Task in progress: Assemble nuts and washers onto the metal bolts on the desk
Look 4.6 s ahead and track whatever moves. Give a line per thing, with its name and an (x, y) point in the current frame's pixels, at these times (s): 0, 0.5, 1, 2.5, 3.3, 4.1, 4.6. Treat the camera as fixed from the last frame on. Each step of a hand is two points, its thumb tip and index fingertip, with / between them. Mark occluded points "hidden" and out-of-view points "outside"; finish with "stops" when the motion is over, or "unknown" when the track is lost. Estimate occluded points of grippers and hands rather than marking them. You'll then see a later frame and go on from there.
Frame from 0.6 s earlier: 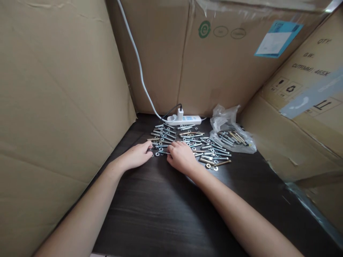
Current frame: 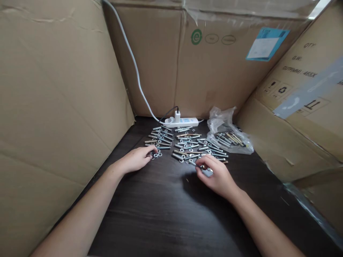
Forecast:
silver hex nut: (155, 156) (157, 156) (163, 161) hidden (189, 170) stops
silver flat washer: (160, 155) (161, 156) (167, 160) (186, 169) (198, 163) hidden hidden
small silver lock washer: (152, 158) hidden hidden hidden (191, 167) (187, 169) (185, 170)
left hand: (150, 156)/(157, 154) (156, 157)/(162, 157) (163, 162)/(168, 163) (190, 174)/(190, 171) (183, 167)/(190, 166) (186, 174)/(188, 172) (188, 173)/(188, 172)
right hand: (200, 169)/(197, 168) (199, 172)/(196, 170) (198, 173)/(195, 171) (194, 175)/(191, 171) (201, 164)/(198, 162) (198, 167)/(196, 164) (197, 169)/(195, 166)

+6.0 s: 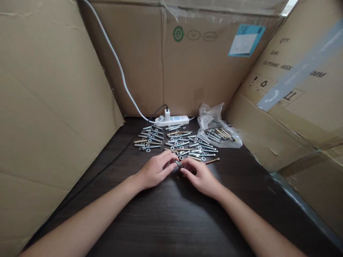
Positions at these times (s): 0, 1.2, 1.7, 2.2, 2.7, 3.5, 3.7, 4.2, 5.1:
long silver bolt: (185, 167) (189, 165) (187, 168) (188, 160) (187, 166) (190, 167) (190, 167) (187, 168) (188, 171)
silver hex nut: (175, 167) (175, 167) hidden hidden hidden (172, 165) (175, 161) (180, 167) (182, 171)
silver flat washer: (180, 165) (186, 164) (186, 167) (187, 159) (184, 166) (187, 166) (187, 166) hidden hidden
small silver lock washer: (177, 163) (170, 163) (178, 165) (183, 159) (182, 166) (186, 165) (186, 166) hidden hidden
left hand: (175, 165)/(179, 164) (171, 169)/(170, 168) (178, 162)/(177, 167) (178, 162)/(188, 158) (179, 168)/(184, 165) (174, 167)/(174, 165) (177, 165)/(177, 162) (180, 172)/(183, 168) (182, 170)/(179, 174)
right hand: (182, 171)/(179, 169) (184, 166)/(185, 165) (182, 169)/(182, 168) (188, 160)/(187, 161) (184, 165)/(182, 165) (186, 167)/(183, 167) (185, 167)/(183, 168) (184, 169)/(183, 171) (183, 173)/(183, 177)

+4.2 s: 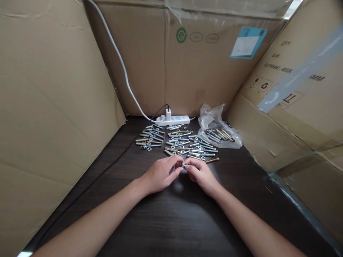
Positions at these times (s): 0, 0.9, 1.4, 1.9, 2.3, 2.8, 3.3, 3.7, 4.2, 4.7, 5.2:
left hand: (181, 170)/(183, 166) (182, 168)/(180, 172) (181, 166)/(180, 169) (181, 168)/(182, 167) (180, 172)/(185, 166) (180, 171)/(185, 166) (179, 172)/(186, 165) (181, 171)/(184, 168) stops

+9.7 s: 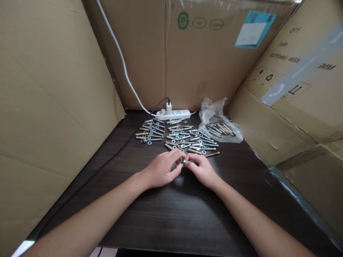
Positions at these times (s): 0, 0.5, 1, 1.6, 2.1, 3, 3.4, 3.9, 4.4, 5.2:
long silver bolt: (188, 163) (188, 164) (185, 159) (227, 123) (224, 125) hidden hidden hidden hidden hidden
silver hex nut: (183, 161) (184, 164) (180, 157) (225, 121) hidden hidden hidden hidden hidden hidden
silver bolt: (169, 147) (169, 147) (169, 147) (168, 147) (167, 147) (168, 149) (170, 149) (173, 149) (178, 152) (179, 160)
left hand: (182, 166)/(185, 163) (183, 168)/(185, 166) (176, 161)/(180, 157) (171, 154)/(176, 150) (165, 149)/(169, 148) (166, 153)/(169, 152) (168, 153)/(171, 151) (172, 153)/(175, 151) (177, 158)/(178, 155) (180, 168)/(181, 167)
right hand: (184, 163)/(186, 168) (188, 162)/(189, 169) (184, 160)/(182, 163) (227, 125)/(226, 126) (223, 126)/(220, 126) (185, 149)/(181, 148) (187, 147)/(183, 145) (186, 154)/(182, 153) (183, 160)/(179, 156) (180, 159)/(182, 162)

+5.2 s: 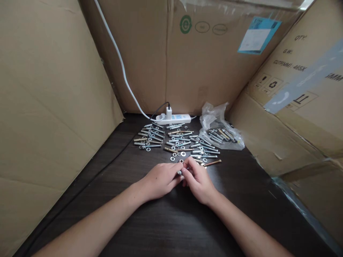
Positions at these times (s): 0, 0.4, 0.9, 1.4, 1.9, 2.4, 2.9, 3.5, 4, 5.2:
silver bolt: (181, 172) (180, 173) (193, 163) (191, 160) (189, 162) (188, 165) (186, 167) (186, 165) (191, 163) (192, 163)
silver washer: hidden hidden hidden (171, 163) (173, 161) (180, 163) (181, 164) (182, 165) (187, 162) (188, 162)
left hand: (181, 179)/(183, 178) (182, 179)/(182, 177) (178, 173)/(178, 167) (170, 165)/(176, 161) (173, 165)/(173, 166) (177, 162)/(177, 163) (178, 163)/(180, 165) (180, 169)/(182, 168) (173, 169)/(178, 166) (181, 181)/(185, 179)
right hand: (182, 169)/(184, 173) (182, 171)/(183, 173) (194, 160)/(192, 166) (191, 159)/(187, 163) (187, 162)/(183, 163) (185, 167)/(182, 170) (184, 167)/(182, 172) (185, 165)/(182, 169) (188, 162)/(187, 165) (189, 162)/(188, 165)

